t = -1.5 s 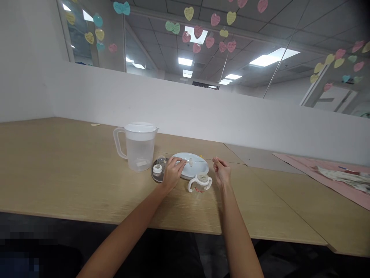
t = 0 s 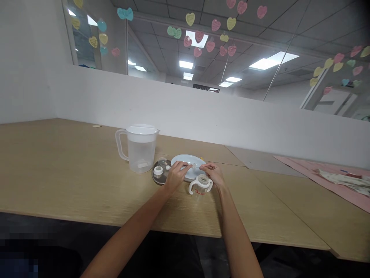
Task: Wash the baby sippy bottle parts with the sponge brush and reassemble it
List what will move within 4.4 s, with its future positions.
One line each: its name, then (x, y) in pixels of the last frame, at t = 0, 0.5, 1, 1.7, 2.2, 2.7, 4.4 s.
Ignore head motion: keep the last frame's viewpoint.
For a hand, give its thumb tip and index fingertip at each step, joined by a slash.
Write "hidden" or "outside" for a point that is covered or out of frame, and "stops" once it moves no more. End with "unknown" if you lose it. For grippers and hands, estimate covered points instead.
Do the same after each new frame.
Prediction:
clear straw with white weight: (193, 167) (195, 164) (192, 156) (184, 169) (188, 168) (189, 170) (198, 166)
thin wire straw brush: (200, 167) (210, 163) (222, 169) (209, 168) (209, 168) (206, 169) (203, 169)
left hand: (188, 169)/(194, 166) (187, 167)/(194, 164) (184, 159)/(189, 156) (179, 166)/(184, 167) (180, 168)/(185, 170) (180, 169)/(187, 169) (187, 159)/(189, 160)
right hand: (200, 167)/(202, 167) (213, 163)/(217, 162) (225, 164)/(225, 167) (222, 168)/(220, 166) (218, 167)/(216, 165) (212, 167)/(212, 165) (218, 167)/(218, 166)

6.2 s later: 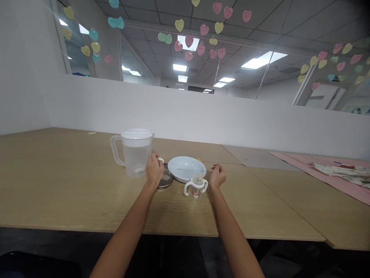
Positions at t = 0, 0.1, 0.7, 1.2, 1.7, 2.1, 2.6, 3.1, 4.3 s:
clear sippy bottle with white handles: (197, 188) (197, 188) (197, 188) (197, 188) (197, 188) (197, 188) (197, 188) (197, 188) (187, 192)
white collar with silicone nipple: (160, 161) (165, 157) (186, 164) (188, 168) (189, 169) (190, 169) (188, 168) (187, 168) (205, 170)
clear straw with white weight: (197, 190) (197, 190) (197, 190) (197, 190) (197, 190) (186, 189) stops
left hand: (159, 161)/(160, 158) (163, 160)/(164, 157) (182, 168)/(183, 163) (183, 169)/(184, 165) (181, 169)/(184, 161) (182, 167)/(185, 166) (181, 165)/(182, 166) (181, 164)/(182, 165) (182, 182)/(183, 178)
right hand: (219, 165)/(213, 166) (219, 165)/(213, 165) (191, 169)/(193, 159) (188, 171)/(189, 162) (188, 168)/(190, 165) (187, 168)/(190, 164) (185, 169)/(188, 164) (185, 169)/(187, 164) (204, 172)/(209, 171)

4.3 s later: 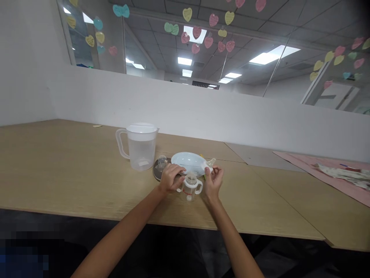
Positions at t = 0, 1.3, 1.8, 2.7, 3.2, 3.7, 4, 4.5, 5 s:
white collar with silicone nipple: (209, 166) (192, 176) (191, 174) (190, 176) (192, 179) (191, 176) stops
clear straw with white weight: (192, 185) (190, 192) stops
right hand: (207, 168)/(212, 168) (192, 178)/(196, 172) (190, 178)/(193, 172) (190, 182)/(193, 173) (186, 183)/(194, 173) (186, 182)/(195, 170) (186, 182)/(194, 173) (186, 182)/(196, 172) (186, 181)/(196, 176)

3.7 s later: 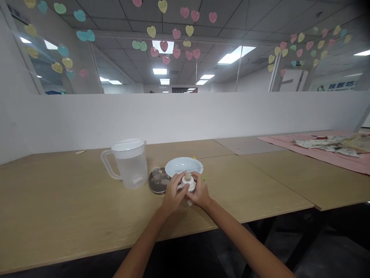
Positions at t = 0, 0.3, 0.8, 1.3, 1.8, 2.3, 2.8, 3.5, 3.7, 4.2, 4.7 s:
clear dome cap: (156, 173) (156, 173) (156, 173) (156, 173) (156, 173) (156, 173) (156, 173) (159, 175) (160, 175) (189, 172) (190, 174)
left hand: (188, 183)/(189, 175) (190, 185)/(189, 175) (188, 185)/(182, 170) (189, 186)/(184, 172) (184, 184)/(185, 174) (190, 185)/(184, 172) (171, 175)/(171, 167) (163, 176)/(161, 172) (163, 173)/(158, 167) (189, 180)/(187, 170) (188, 182)/(191, 170)
right hand: (185, 188)/(190, 174) (185, 188)/(190, 177) (185, 188)/(192, 176) (184, 188)/(193, 180) (184, 187)/(189, 177) (183, 187)/(190, 176) (183, 186)/(188, 177) (183, 186)/(189, 175) (183, 186)/(189, 174) (184, 186)/(194, 168) (186, 183)/(192, 167)

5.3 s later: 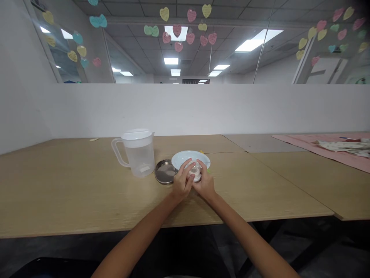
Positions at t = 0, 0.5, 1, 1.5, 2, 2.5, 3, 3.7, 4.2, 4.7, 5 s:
clear dome cap: (195, 167) (195, 167) (194, 167) (194, 168) (196, 168) (197, 168) (203, 159) (198, 165) hidden hidden hidden
left hand: (192, 174)/(195, 164) (192, 175)/(196, 164) (191, 173)/(189, 162) (193, 175)/(189, 162) (202, 192)/(192, 163) (200, 188)/(194, 166) (198, 186)/(191, 165) (197, 184)/(190, 165) (198, 184)/(190, 165) (195, 182)/(190, 164) (198, 184)/(191, 165)
right hand: (190, 176)/(197, 161) (190, 176)/(198, 161) (189, 177)/(198, 160) (190, 178)/(199, 160) (200, 176)/(200, 163) (198, 173)/(199, 164) (204, 164)/(206, 154) (203, 170)/(196, 161) (202, 168)/(197, 166) (192, 175)/(190, 169) (202, 168)/(199, 160)

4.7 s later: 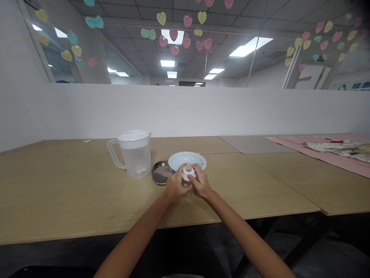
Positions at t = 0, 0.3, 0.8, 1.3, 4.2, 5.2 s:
white collar with silicone nipple: (188, 172) (190, 174) (192, 173) (197, 157) (194, 153) (188, 159)
clear straw with white weight: hidden hidden (191, 189) (193, 172) (191, 178) hidden
left hand: (191, 183)/(187, 165) (195, 184)/(187, 166) (195, 185)/(187, 167) (195, 183)/(187, 165) (182, 176)/(185, 173) (189, 165)/(186, 154)
right hand: (189, 175)/(187, 170) (198, 168)/(195, 161) (201, 169)/(198, 159) (198, 162)/(199, 156) (193, 153)/(195, 153) (184, 162)/(187, 159)

